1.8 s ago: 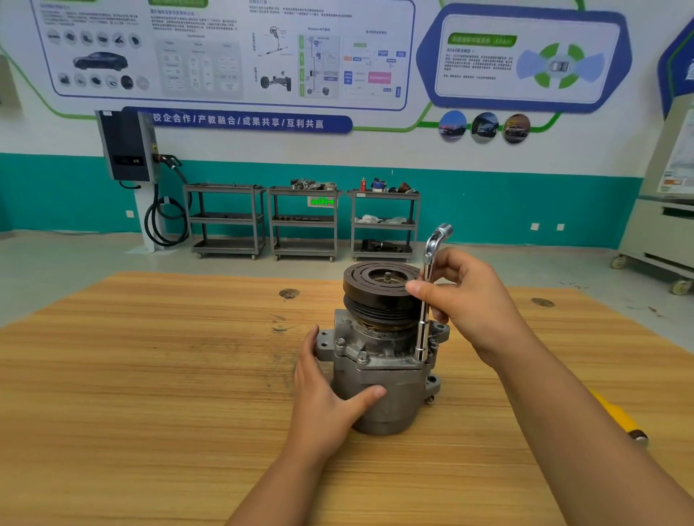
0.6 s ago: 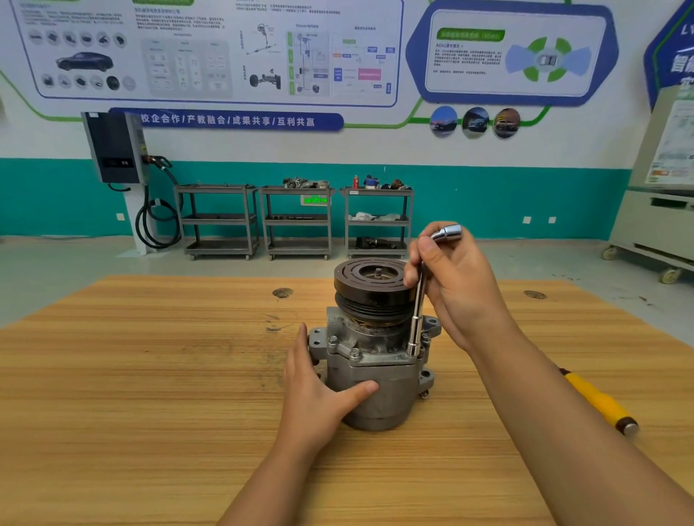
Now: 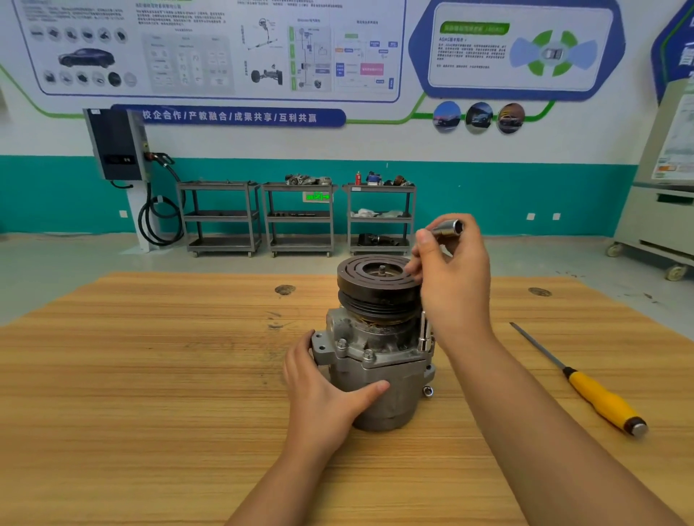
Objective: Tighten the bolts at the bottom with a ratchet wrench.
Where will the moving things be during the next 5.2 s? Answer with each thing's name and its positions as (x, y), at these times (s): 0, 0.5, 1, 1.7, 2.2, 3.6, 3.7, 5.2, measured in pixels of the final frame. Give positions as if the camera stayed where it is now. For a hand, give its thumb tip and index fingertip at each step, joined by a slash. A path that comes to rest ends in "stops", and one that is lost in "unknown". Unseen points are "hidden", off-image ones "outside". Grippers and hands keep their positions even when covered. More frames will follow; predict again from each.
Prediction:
chrome L-shaped socket wrench: (428, 282) (391, 295) (392, 292) (384, 295) (388, 294) (413, 282) (431, 242) (406, 297)
left hand: (387, 385)/(314, 323) (383, 389)/(319, 330) (384, 389)/(321, 330) (382, 387)/(321, 331) (385, 386)/(318, 323) (384, 378)/(326, 348) (379, 376)/(328, 348) (381, 389)/(349, 377)
right hand: (424, 226)/(428, 228) (383, 231)/(379, 230) (375, 235)/(365, 236) (369, 268)/(367, 268) (377, 276)/(371, 270) (431, 195)/(410, 221) (462, 150)/(433, 183) (389, 215)/(377, 235)

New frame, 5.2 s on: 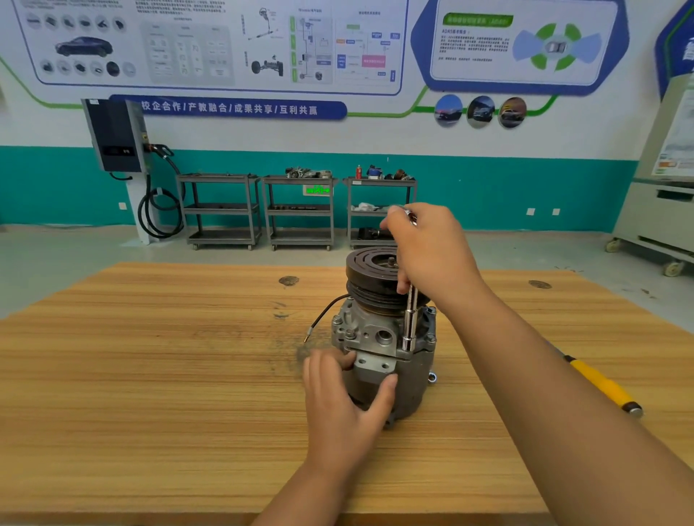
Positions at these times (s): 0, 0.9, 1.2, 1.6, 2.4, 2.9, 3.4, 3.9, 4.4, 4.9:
metal AC compressor with pulley: (385, 336) (390, 336) (389, 335) (390, 331) (392, 329) (392, 330) (393, 331) (392, 329) (396, 331) (405, 333)
chrome L-shaped socket wrench: (413, 284) (412, 265) (399, 275) (405, 278) (425, 269) (422, 275) (421, 274) (424, 274) (426, 266) (451, 279)
left hand: (389, 372)/(356, 361) (408, 375)/(389, 371) (401, 377)/(390, 367) (422, 373)/(414, 373) (307, 335)/(310, 302) (366, 365)/(341, 316) (366, 365)/(342, 320) (393, 364)/(346, 315) (421, 373)/(354, 347) (398, 371)/(366, 352)
right hand: (398, 205)/(385, 224) (405, 174)/(387, 203) (386, 193)/(372, 221) (381, 201)/(370, 227) (425, 241)/(405, 243) (403, 251)/(418, 253) (413, 264)/(409, 252) (416, 261)/(416, 258) (421, 253)/(412, 250) (444, 258)/(437, 254)

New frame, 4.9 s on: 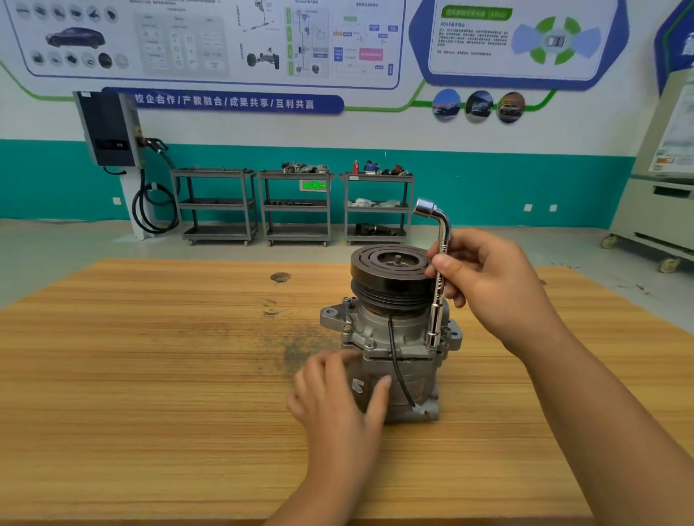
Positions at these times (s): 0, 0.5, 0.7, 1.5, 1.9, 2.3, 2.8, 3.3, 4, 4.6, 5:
metal AC compressor with pulley: (391, 333) (394, 334) (393, 334) (396, 335) (389, 332) (390, 329) (390, 330) (390, 330) (388, 330) (399, 356) (383, 330)
chrome L-shaped socket wrench: (440, 277) (445, 276) (447, 275) (459, 269) (473, 240) (433, 266) (431, 276) (430, 276) (422, 279) (434, 260) (428, 283)
left hand: (387, 372)/(354, 352) (393, 376)/(324, 286) (390, 378)/(332, 291) (409, 377)/(324, 307) (418, 381)/(325, 328) (422, 396)/(344, 337) (406, 389)/(341, 332) (398, 383)/(339, 331) (398, 380)/(341, 329) (488, 218)/(479, 191) (476, 196)/(475, 234)
right hand: (433, 255)/(426, 251) (428, 259)/(433, 254) (442, 246)/(430, 242) (453, 249)/(444, 253) (484, 209)/(470, 215) (428, 239)/(424, 250) (418, 248)/(421, 256) (425, 244)/(420, 241) (416, 259)/(408, 256) (423, 257)/(419, 262) (415, 287)/(413, 289)

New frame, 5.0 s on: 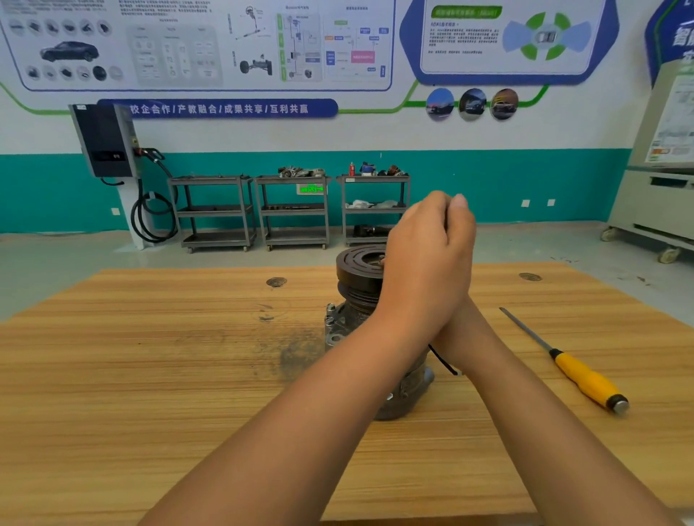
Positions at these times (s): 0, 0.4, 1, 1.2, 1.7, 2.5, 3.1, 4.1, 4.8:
metal AC compressor with pulley: (369, 331) (386, 337) (383, 335) (379, 333) (373, 331) (391, 330) (393, 336) stops
chrome L-shaped socket wrench: (410, 283) (406, 305) (401, 268) (407, 263) (392, 275) (441, 273) (440, 274) (444, 273) (439, 256)
left hand: (454, 195)/(452, 233) (433, 193)/(421, 229) (400, 168)/(408, 222) (359, 209)/(378, 220) (360, 355)/(336, 366) (413, 374)/(368, 363) (405, 389)/(333, 318) (404, 389)/(335, 321) (410, 392)/(339, 318)
right hand: (401, 287)/(397, 289) (385, 279)/(382, 266) (383, 274)/(387, 271) (387, 262)/(385, 258) (389, 235)/(375, 221) (438, 229)/(425, 227) (437, 246)/(419, 240) (427, 240)/(410, 231) (423, 192)/(433, 237)

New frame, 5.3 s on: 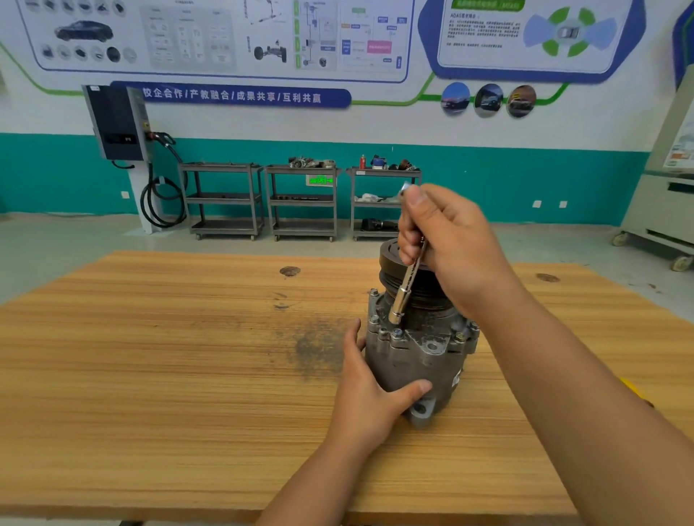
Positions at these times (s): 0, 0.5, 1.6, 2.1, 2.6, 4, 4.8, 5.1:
chrome L-shaped socket wrench: (416, 257) (408, 266) (409, 262) (411, 273) (408, 268) (422, 271) (487, 218) (459, 260)
left hand: (436, 386)/(362, 310) (432, 383)/(362, 310) (417, 366)/(368, 285) (422, 368)/(365, 288) (425, 354)/(361, 265) (424, 372)/(375, 281) (458, 354)/(375, 303) (448, 357)/(384, 305)
right hand: (405, 188)/(405, 225) (387, 188)/(392, 228) (391, 202)/(378, 221) (400, 205)/(391, 217) (381, 212)/(369, 187) (420, 230)/(433, 220) (499, 149)/(509, 168) (454, 209)/(464, 222)

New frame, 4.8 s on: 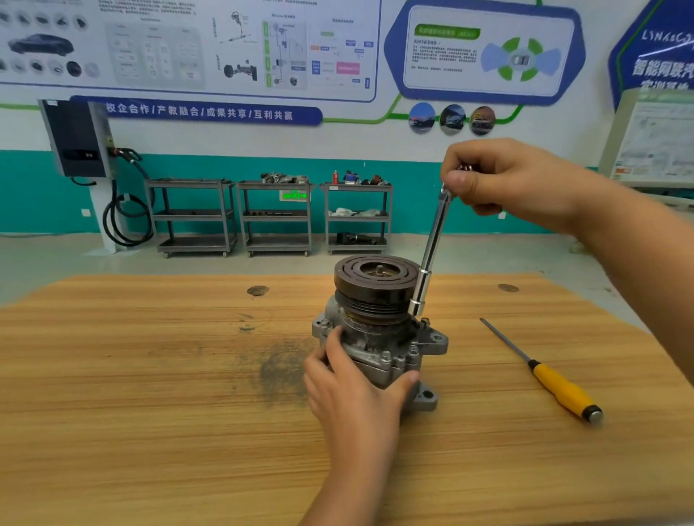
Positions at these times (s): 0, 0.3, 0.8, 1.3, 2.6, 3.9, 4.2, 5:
chrome L-shaped socket wrench: (432, 241) (409, 281) (417, 292) (414, 295) (399, 291) (394, 294) (391, 298) (392, 269)
left hand: (417, 372)/(335, 324) (407, 375)/(344, 326) (393, 377)/(345, 324) (373, 382)/(342, 285) (374, 381)/(318, 313) (375, 381)/(325, 312) (382, 379)/(327, 319) (393, 373)/(327, 328)
right hand: (438, 176)/(449, 194) (403, 232)/(412, 244) (411, 240)/(422, 257) (398, 252)/(409, 253) (394, 247)/(404, 259) (386, 244)/(389, 254) (378, 248)/(387, 257) (392, 220)/(408, 232)

